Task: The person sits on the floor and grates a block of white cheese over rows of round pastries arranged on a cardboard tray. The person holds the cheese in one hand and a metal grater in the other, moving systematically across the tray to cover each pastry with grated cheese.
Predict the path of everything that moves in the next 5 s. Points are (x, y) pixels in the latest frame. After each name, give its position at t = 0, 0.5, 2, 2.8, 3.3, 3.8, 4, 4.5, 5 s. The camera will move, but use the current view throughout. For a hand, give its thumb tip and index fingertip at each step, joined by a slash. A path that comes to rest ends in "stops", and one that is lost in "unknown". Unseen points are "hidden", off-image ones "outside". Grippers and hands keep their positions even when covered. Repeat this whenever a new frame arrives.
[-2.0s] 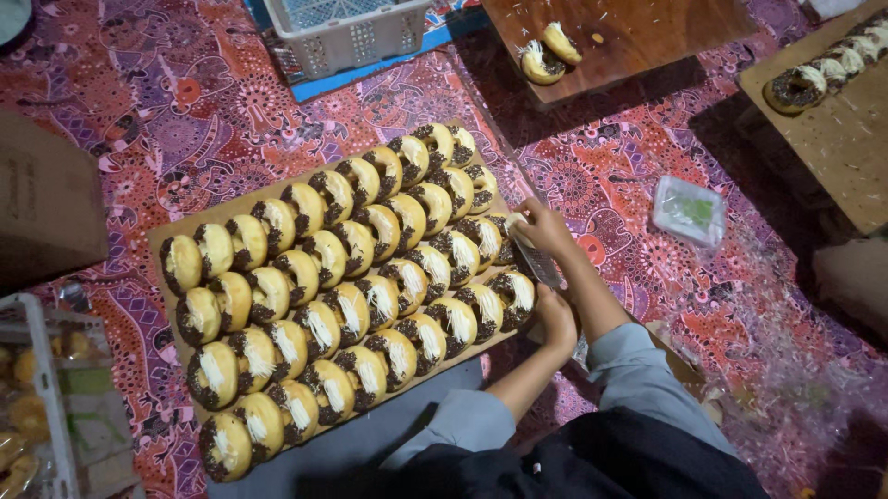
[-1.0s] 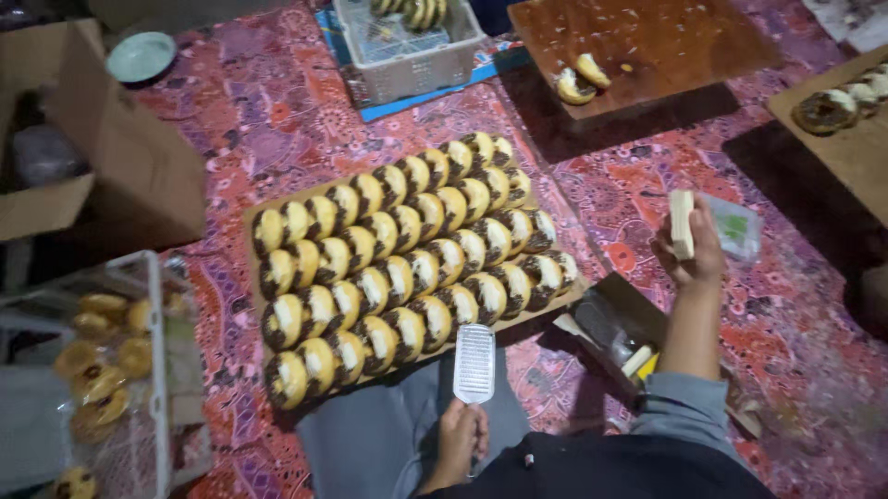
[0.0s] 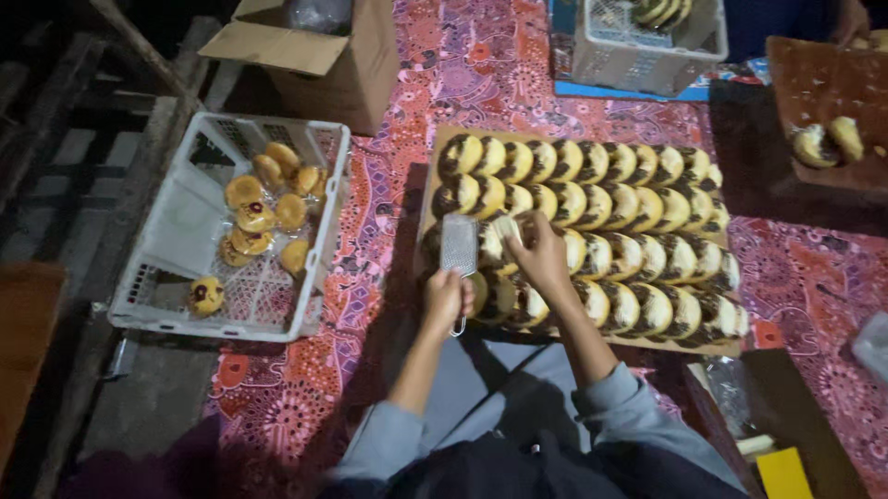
metal hand grater: (459, 245) (465, 196) (485, 283) (494, 207) (493, 249) (503, 218) (499, 201) (491, 205) (497, 235)
white cheese block: (508, 231) (470, 179) (464, 144) (529, 192) (534, 213) (511, 197) (512, 189) (496, 178) (500, 185)
left hand: (456, 268)/(465, 284) (474, 230)/(477, 230) (481, 311)/(482, 322) (498, 235)/(503, 243) (495, 277)/(500, 294) (504, 247)/(512, 246) (506, 235)/(512, 235) (505, 231)/(506, 230) (505, 254)/(508, 261)
right hand: (512, 238)/(521, 220) (462, 180)/(472, 175) (466, 143)/(462, 124) (538, 181)/(530, 175) (544, 207)/(529, 198) (514, 204)/(521, 186) (502, 194)/(509, 176) (485, 175)/(494, 173) (490, 186)/(500, 176)

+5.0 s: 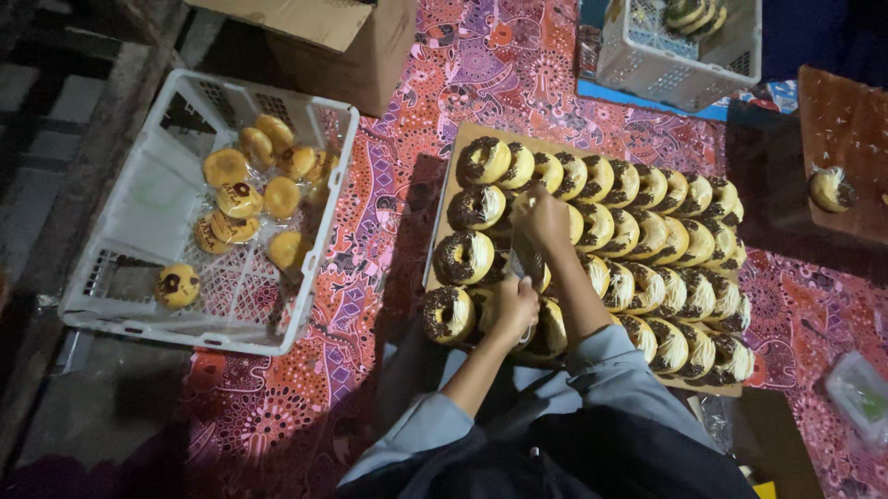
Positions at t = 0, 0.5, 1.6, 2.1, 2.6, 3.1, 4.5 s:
metal hand grater: (522, 258) (535, 280) (551, 257) (565, 296) (574, 231) (573, 249) (596, 260)
white cheese block: (530, 204) (575, 198) (559, 216) (600, 207) (597, 224) (582, 217) (606, 217)
left hand: (529, 279)/(532, 287) (537, 311)/(539, 318) (556, 287)/(555, 290) (564, 328)/(565, 338) (580, 263)/(582, 261) (579, 277)/(582, 283) (604, 284)/(602, 293)
right hand: (520, 205)/(531, 195) (586, 193)/(586, 187) (549, 216)/(556, 207) (612, 205)/(613, 197) (588, 225)/(596, 215) (574, 215)/(580, 211) (593, 220)/(605, 214)

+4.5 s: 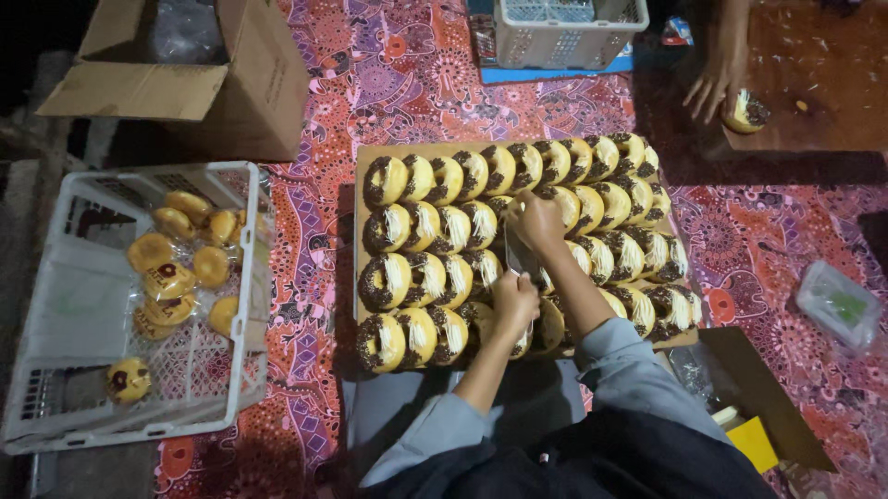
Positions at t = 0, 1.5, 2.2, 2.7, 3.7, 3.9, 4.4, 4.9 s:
metal hand grater: (518, 252) (558, 269) (577, 221) (581, 250) (595, 209) (596, 225) (615, 255) (621, 208)
white cheese block: (518, 207) (558, 205) (592, 203) (576, 205) (616, 196) (603, 196) (602, 197) (643, 191)
left hand: (530, 274)/(530, 283) (564, 298)/(567, 309) (582, 247)/(585, 256) (591, 271)/(592, 280) (604, 244)/(609, 245) (604, 246)/(605, 247) (619, 282)/(622, 296) (633, 237)/(635, 247)
right hand: (506, 213)/(516, 204) (552, 205)/(556, 197) (580, 199)/(590, 194) (565, 208)/(573, 199) (607, 195)/(609, 188) (595, 195)/(602, 187) (604, 195)/(607, 188) (631, 189)/(637, 185)

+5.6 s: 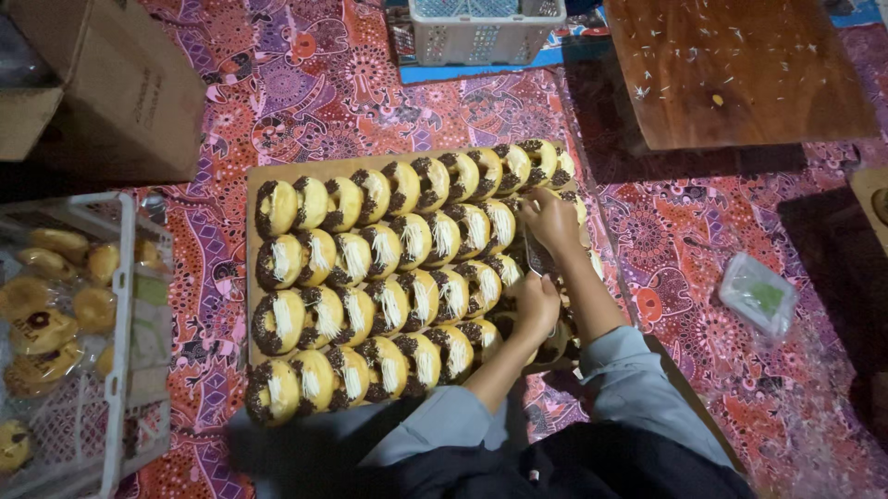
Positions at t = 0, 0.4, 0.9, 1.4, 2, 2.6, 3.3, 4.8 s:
metal hand grater: (536, 251) (553, 272) (556, 216) (553, 234) (561, 261) (531, 382) (430, 446) (427, 476)
white cheese block: (531, 205) (551, 191) (569, 198) (552, 197) (555, 196) (607, 255) (597, 384) (630, 372)
left hand: (547, 274)/(547, 281) (558, 302)/(562, 314) (566, 244)/(563, 246) (566, 258)/(567, 259) (572, 289)/(573, 304) (522, 416)/(520, 427) (415, 494)/(418, 487) outside
right hand: (524, 203)/(527, 197) (554, 195)/(557, 187) (554, 196)/(564, 189) (545, 195)/(550, 190) (548, 199)/(551, 192) (624, 241)/(604, 241) (614, 388)/(603, 370) (607, 359)/(625, 355)

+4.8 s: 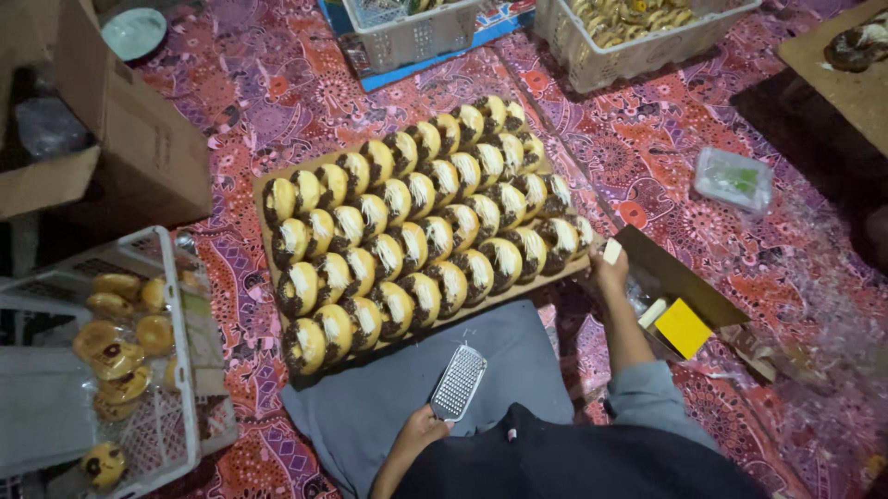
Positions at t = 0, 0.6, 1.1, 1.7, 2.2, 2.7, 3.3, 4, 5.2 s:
metal hand grater: (458, 383) (512, 251) (507, 166) (507, 194) (522, 213) (531, 194) (508, 170) (515, 185) (542, 170)
white cheese block: (610, 251) (615, 239) (517, 149) (656, 256) (651, 246) (571, 182) (516, 151) hidden (536, 159)
left hand: (450, 425)/(452, 416) (504, 281)/(513, 291) (516, 192)/(523, 197) (510, 222)/(516, 232) (523, 243)/(530, 256) (535, 222)/(541, 232) (517, 187)/(531, 195) (529, 206)/(534, 215) (557, 185)/(558, 189)
right hand: (588, 246)/(602, 238) (609, 234)/(607, 234) (509, 149)/(521, 138) (667, 247)/(658, 242) (648, 245)/(660, 238) (570, 193)/(579, 174) (513, 153)/(514, 150) (508, 153)/(511, 152) (539, 156)/(541, 152)

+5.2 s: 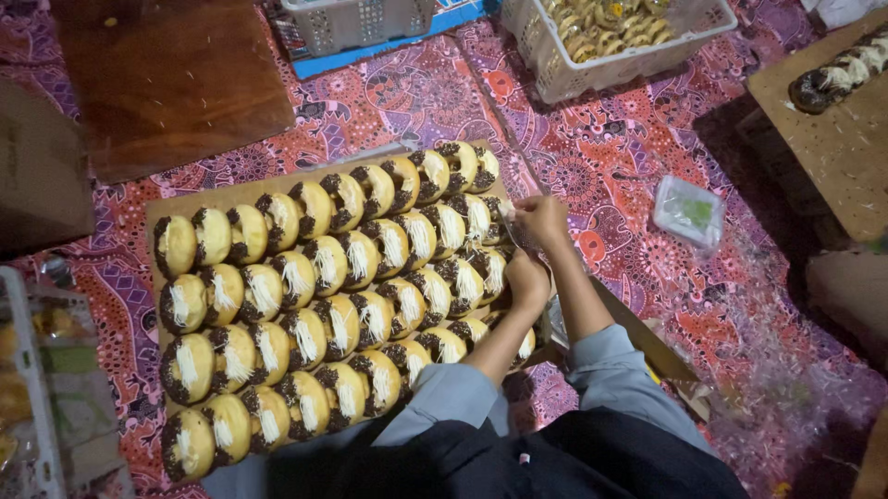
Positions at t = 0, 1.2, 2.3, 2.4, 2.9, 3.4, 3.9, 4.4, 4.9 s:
metal hand grater: (519, 230) (536, 244) (162, 255) (160, 257) (177, 264) (200, 307) (200, 243) (204, 252) (223, 285)
white cheese block: (512, 212) (612, 181) hidden hidden hidden (182, 221) (199, 215) (216, 209) (233, 203)
left hand: (535, 251)/(535, 253) (529, 281)/(529, 275) (188, 279)/(202, 286) (185, 278)/(201, 286) (199, 281)/(205, 282) (222, 335)/(228, 344) (230, 281)/(233, 283) (230, 282)/(237, 281) (243, 315)/(249, 325)
right hand: (516, 210)/(518, 204) (616, 193)/(624, 182) (171, 251)/(173, 242) (181, 248)/(188, 245) (186, 240)/(199, 235) (187, 225)/(176, 209) (199, 239)/(197, 234) (211, 234)/(211, 229) (230, 207)/(230, 196)

